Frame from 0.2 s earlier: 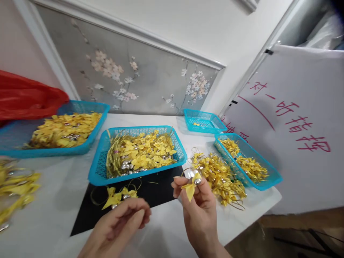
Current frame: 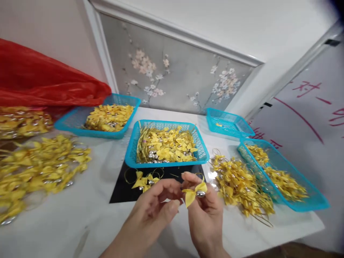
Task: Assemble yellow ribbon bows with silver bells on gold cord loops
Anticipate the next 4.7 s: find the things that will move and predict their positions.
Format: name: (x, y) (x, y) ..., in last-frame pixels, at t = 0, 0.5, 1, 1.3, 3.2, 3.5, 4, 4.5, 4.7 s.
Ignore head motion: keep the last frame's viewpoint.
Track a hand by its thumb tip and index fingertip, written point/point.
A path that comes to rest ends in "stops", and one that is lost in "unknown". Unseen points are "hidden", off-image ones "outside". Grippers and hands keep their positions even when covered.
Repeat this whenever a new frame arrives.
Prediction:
yellow ribbon bow with silver bell and gold loop: (195, 192) (171, 191) (177, 203) (189, 191) hidden hidden hidden hidden hidden
yellow ribbon bow with silver bell and gold loop: hidden hidden hidden hidden (171, 140) (160, 175) (158, 183) (160, 186) (163, 188)
left hand: (180, 198)/(184, 189) (170, 195)/(170, 189) (171, 197)/(176, 201) (167, 193)/(173, 181) (157, 182)/(159, 187) (153, 184)/(155, 175) (155, 189)/(152, 181) (149, 191)/(154, 195) (150, 193)/(157, 196)
right hand: (182, 192)/(185, 179) (178, 199)/(177, 190) (184, 193)/(180, 196) (201, 183)/(198, 184) (176, 135)/(174, 138) (169, 166)/(165, 172) (168, 187)/(163, 178) (178, 181)/(172, 186) (171, 188)/(166, 180)

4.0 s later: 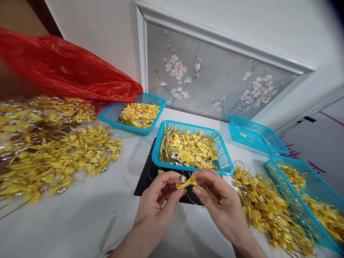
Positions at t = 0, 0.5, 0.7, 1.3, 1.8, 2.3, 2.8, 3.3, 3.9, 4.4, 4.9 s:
yellow ribbon bow with silver bell and gold loop: (187, 182) (188, 186) (191, 188) (192, 190) (194, 194) (203, 192) hidden hidden hidden hidden hidden
yellow ribbon bow with silver bell and gold loop: hidden hidden hidden hidden hidden hidden hidden hidden hidden (193, 171) (185, 190)
left hand: (183, 188)/(181, 179) (176, 188)/(183, 193) (178, 190)/(185, 194) (180, 196)/(183, 179) (180, 194)/(189, 195) (179, 189)/(184, 188) (178, 185)/(179, 183) (184, 189)/(186, 192) (185, 194)/(189, 198) (181, 182)/(182, 173) (183, 184)/(182, 188)
right hand: (197, 188)/(194, 179) (207, 185)/(201, 188) (200, 190)/(195, 181) (197, 192)/(196, 190) (200, 190)/(198, 182) (224, 181)/(218, 182) (276, 188)/(264, 184) (251, 172)/(240, 164) unknown

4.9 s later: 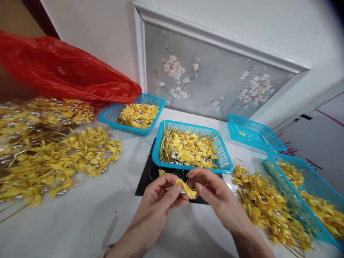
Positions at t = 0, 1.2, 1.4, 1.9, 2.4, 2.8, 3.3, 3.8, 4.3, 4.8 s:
yellow ribbon bow with silver bell and gold loop: (185, 189) (185, 188) (187, 190) (191, 185) (190, 187) (189, 188) (189, 185) (192, 191) (190, 188) (196, 191)
left hand: (184, 183)/(183, 187) (185, 192)/(187, 175) (185, 195)/(186, 173) (187, 187)/(186, 173) (184, 183)/(185, 184) (183, 183)/(184, 185) (177, 185)/(182, 182) (187, 192)/(187, 199) (183, 193)/(188, 199) (193, 196)/(188, 206)
right hand: (197, 184)/(191, 177) (197, 184)/(192, 184) (193, 185)/(192, 194) (200, 183)/(199, 190) (198, 186)/(194, 182) (200, 192)/(196, 194) (199, 185)/(199, 188) (198, 188)/(198, 194) (195, 189)/(196, 186) (200, 182)/(201, 189)

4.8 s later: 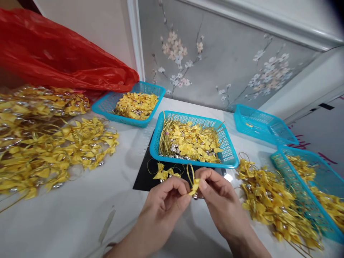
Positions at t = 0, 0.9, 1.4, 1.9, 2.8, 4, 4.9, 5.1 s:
yellow ribbon bow with silver bell and gold loop: (195, 188) (189, 183) (190, 186) (241, 167) hidden hidden hidden hidden
yellow ribbon bow with silver bell and gold loop: hidden hidden hidden hidden hidden (203, 179) (190, 209) (185, 199)
left hand: (191, 194)/(186, 205) (179, 173)/(181, 174) (182, 176)/(187, 179) (182, 172)/(182, 168) (180, 177)/(183, 174) (189, 180)/(187, 167) (192, 172)/(190, 172) (183, 167)/(187, 165)
right hand: (200, 179)/(200, 186) (199, 179)/(197, 193) (200, 179)/(199, 192) (252, 172)/(246, 177) (205, 133)/(203, 133) (211, 173)/(207, 178) (208, 193)/(203, 187) (196, 209)/(194, 196)

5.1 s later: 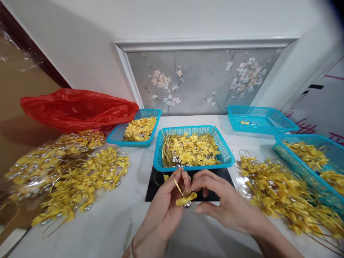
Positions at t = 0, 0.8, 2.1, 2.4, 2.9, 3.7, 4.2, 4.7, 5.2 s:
yellow ribbon bow with silver bell and gold loop: (187, 200) (199, 180) (191, 179) (194, 180) (195, 186) (191, 189) (193, 189) (193, 188) (199, 187)
left hand: (182, 174)/(183, 171) (193, 174)/(192, 182) (189, 175)/(189, 185) (190, 179)/(192, 181) (189, 180)/(190, 192) (190, 183)/(185, 187) (191, 187)/(188, 187) (195, 190)/(191, 186) (200, 190)/(193, 193)
right hand: (194, 206)/(189, 195) (204, 167)/(202, 178) (193, 183)/(196, 192) (192, 184)/(195, 193) (195, 180)/(196, 186) (191, 183)/(194, 189) (194, 183)/(197, 193) (194, 187)/(194, 192) (197, 177)/(201, 187)

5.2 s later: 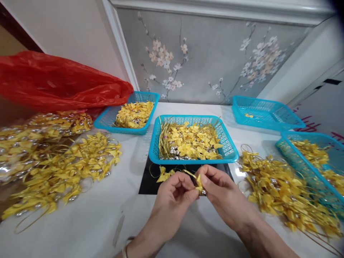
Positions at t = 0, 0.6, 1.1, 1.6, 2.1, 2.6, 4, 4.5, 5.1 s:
yellow ribbon bow with silver bell and gold loop: (200, 185) (196, 186) (191, 182) (188, 178) (197, 186) (198, 190) (197, 182) (193, 188) (202, 188)
left hand: (201, 189)/(193, 191) (197, 183)/(196, 191) (189, 181)/(188, 183) (186, 175)/(185, 178) (193, 179)/(194, 180) (201, 189)/(200, 191) (191, 176)/(193, 186) (193, 185)/(193, 184) (202, 195)/(199, 193)
right hand: (199, 174)/(202, 185) (202, 178)/(196, 183) (196, 194)/(193, 185) (198, 182)/(197, 186) (200, 182)/(202, 193) (196, 181)/(203, 193) (203, 171)/(205, 183) (196, 183)/(195, 184) (200, 172)/(204, 186)

